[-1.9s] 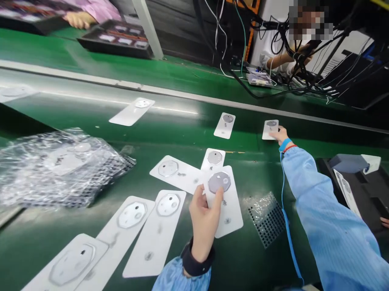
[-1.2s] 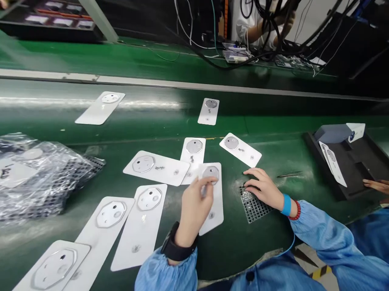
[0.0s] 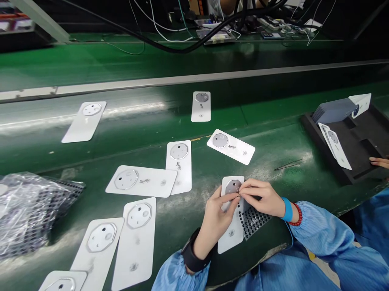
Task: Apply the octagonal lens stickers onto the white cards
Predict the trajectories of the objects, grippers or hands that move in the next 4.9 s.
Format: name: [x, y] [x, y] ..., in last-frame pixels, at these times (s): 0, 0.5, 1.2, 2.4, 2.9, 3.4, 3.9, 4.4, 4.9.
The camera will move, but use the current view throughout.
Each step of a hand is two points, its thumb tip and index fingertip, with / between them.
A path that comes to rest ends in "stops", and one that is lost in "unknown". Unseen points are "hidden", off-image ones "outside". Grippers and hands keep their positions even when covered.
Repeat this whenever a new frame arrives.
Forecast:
white card with octagonal lens: [231, 214] [201, 223] [232, 242] [305, 149] [343, 151] [342, 148] stops
white card with octagonal lens: [201, 107] [201, 107] [201, 107] [201, 107] [224, 101] [222, 111] [232, 203] stops
clear sheet of black dot stickers: [252, 216] [259, 215] [259, 215] [259, 215] [259, 215] [250, 208] [250, 209] [250, 209] [248, 205]
left hand: [239, 197]/[244, 197] [203, 202]/[182, 179] [234, 216]/[237, 209] [252, 150]/[244, 140] [237, 97]/[228, 94] [221, 127]/[223, 112] [238, 201]/[240, 202] [235, 201]/[237, 218] [212, 203]/[213, 201]
right hand: [243, 193]/[238, 198] [248, 190]/[243, 191] [245, 218]/[231, 213] [321, 158]/[319, 149] [336, 157]/[339, 150] [243, 199]/[243, 199] [242, 203]/[238, 193] [239, 204]/[233, 207] [243, 204]/[243, 209]

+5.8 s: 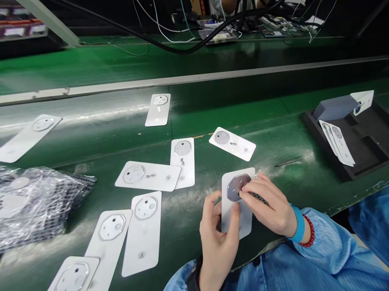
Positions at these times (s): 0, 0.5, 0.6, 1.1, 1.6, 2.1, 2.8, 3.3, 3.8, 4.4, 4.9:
white card with octagonal lens: [238, 204] [235, 209] [235, 208] [238, 209] [240, 211] [237, 207] [242, 204] [242, 204] [242, 204] [211, 202] [232, 210]
clear sheet of black dot stickers: [259, 192] [259, 192] [259, 192] [259, 192] [259, 192] [259, 192] [249, 194] [247, 197] [246, 200] [250, 193] [242, 171]
left hand: [236, 203]/[227, 198] [236, 197]/[230, 198] [236, 197]/[230, 199] [237, 202]/[232, 204] [240, 200]/[235, 197] [240, 198]/[234, 194] [239, 194]/[241, 196] [237, 189]/[242, 199] [236, 188]/[238, 202] [206, 191]/[188, 174] [230, 194]/[230, 192]
right hand: [252, 197]/[240, 199] [251, 198]/[243, 184] [250, 195]/[250, 172] [241, 202]/[245, 169] [242, 198]/[245, 171] [241, 194]/[238, 169] [250, 188]/[244, 187] [240, 191]/[237, 194] [239, 194]/[237, 198] [251, 188]/[251, 193] [250, 184]/[250, 188]

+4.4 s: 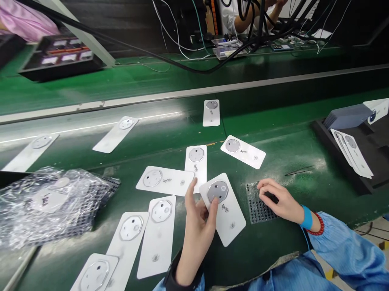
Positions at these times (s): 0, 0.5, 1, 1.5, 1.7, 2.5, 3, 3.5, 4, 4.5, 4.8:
white card with octagonal lens: [223, 209] [245, 217] [257, 221] [255, 222] [251, 208] [386, 160] [373, 158] stops
white card with octagonal lens: [211, 112] [211, 112] [211, 112] [211, 112] [211, 112] [211, 112] [234, 102] [237, 138] [244, 204] stops
clear sheet of black dot stickers: [261, 201] [254, 178] [254, 178] [254, 178] [254, 178] [254, 178] [254, 178] [262, 199] [259, 209] [260, 206] [265, 205]
left hand: [219, 197]/[201, 179] [241, 201]/[242, 199] [249, 209]/[255, 205] [244, 207]/[247, 206] [237, 197]/[240, 193] [248, 130]/[244, 125] [241, 103]/[234, 100] unknown
right hand: [261, 196]/[261, 202] [261, 192]/[261, 196] [254, 206]/[249, 209] [267, 209]/[258, 196] [257, 214]/[252, 186] [376, 154]/[372, 157] [303, 172]/[301, 162] [260, 207]/[254, 197] [248, 196]/[244, 197] [246, 200]/[243, 203] [248, 201]/[245, 206]

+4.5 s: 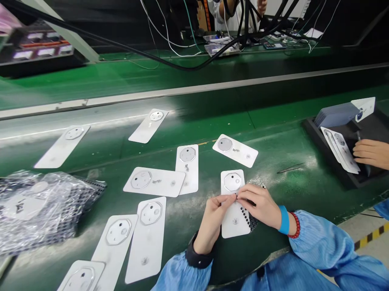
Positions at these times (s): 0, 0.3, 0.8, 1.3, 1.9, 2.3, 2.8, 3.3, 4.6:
white card with octagonal lens: [235, 204] [235, 204] [218, 219] [239, 211] [241, 220] [217, 224] [224, 217] [237, 211] [218, 201]
clear sheet of black dot stickers: [250, 205] [255, 204] [258, 193] [258, 193] [258, 193] [258, 193] [246, 201] [251, 203] [257, 202]
left hand: [239, 195]/[242, 198] [238, 194]/[241, 200] [215, 207]/[195, 187] [240, 209]/[241, 199] [237, 204]/[236, 200] [211, 204]/[207, 202] [222, 201]/[227, 200] [238, 198]/[241, 202] [209, 194]/[189, 176]
right hand: [238, 199]/[236, 202] [240, 200]/[237, 205] [253, 193]/[254, 198] [247, 201]/[243, 205] [253, 210]/[238, 204] [246, 191]/[237, 179] [239, 195]/[235, 194] [238, 200]/[234, 201] [248, 191]/[248, 196]

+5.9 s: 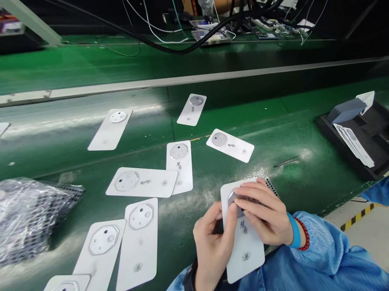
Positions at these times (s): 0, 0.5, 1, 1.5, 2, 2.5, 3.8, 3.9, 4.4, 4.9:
white card with octagonal lens: [243, 229] [243, 211] [259, 106] [266, 107] stops
white card with octagonal lens: [191, 110] [191, 110] [200, 104] [202, 105] [234, 201] [234, 201] [228, 209] [227, 209] [224, 212] [195, 217]
clear sheet of black dot stickers: [263, 185] [263, 185] [263, 185] [249, 194] [246, 198] [240, 200] [250, 188] [250, 188] [250, 188] [250, 198]
left hand: [235, 205]/[235, 220] [234, 198]/[234, 213] [205, 98]/[196, 93] [202, 107]/[194, 92] [239, 197]/[242, 199] [234, 195]/[240, 201] [228, 206]/[227, 219] [227, 205]/[226, 221] [229, 201]/[228, 204] [193, 198]/[174, 188]
right hand: [251, 211]/[234, 204] [240, 201]/[239, 186] [259, 94]/[260, 93] [245, 193]/[239, 182] [241, 187]/[237, 181] [241, 198]/[234, 199] [242, 203]/[226, 202] [244, 207]/[225, 202] [242, 201]/[233, 184] [241, 196]/[237, 193]

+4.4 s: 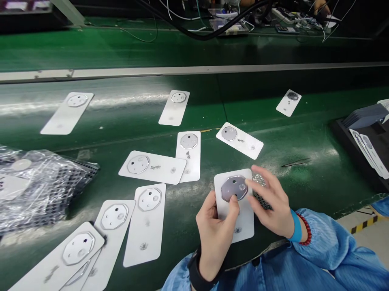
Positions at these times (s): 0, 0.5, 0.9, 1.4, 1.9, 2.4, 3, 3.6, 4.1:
white card with octagonal lens: [235, 205] [203, 207] [241, 211] [241, 211] [241, 211] [237, 213] [247, 219] [238, 206] [257, 117]
clear sheet of black dot stickers: [260, 189] [255, 195] [251, 195] [256, 190] [253, 188] [264, 189] stops
left hand: [237, 195]/[235, 198] [200, 188]/[182, 176] [241, 196]/[247, 197] [241, 190]/[244, 199] [234, 187]/[238, 193] [236, 201]/[236, 198] [239, 203]/[244, 195] [229, 176]/[233, 181] [234, 114]/[227, 110]
right hand: [249, 197]/[244, 179] [246, 192]/[242, 188] [251, 188]/[245, 188] [246, 197]/[240, 197] [247, 195]/[244, 198] [252, 191]/[248, 194] [249, 209]/[235, 200] [242, 203]/[233, 184] [254, 115]/[255, 115]

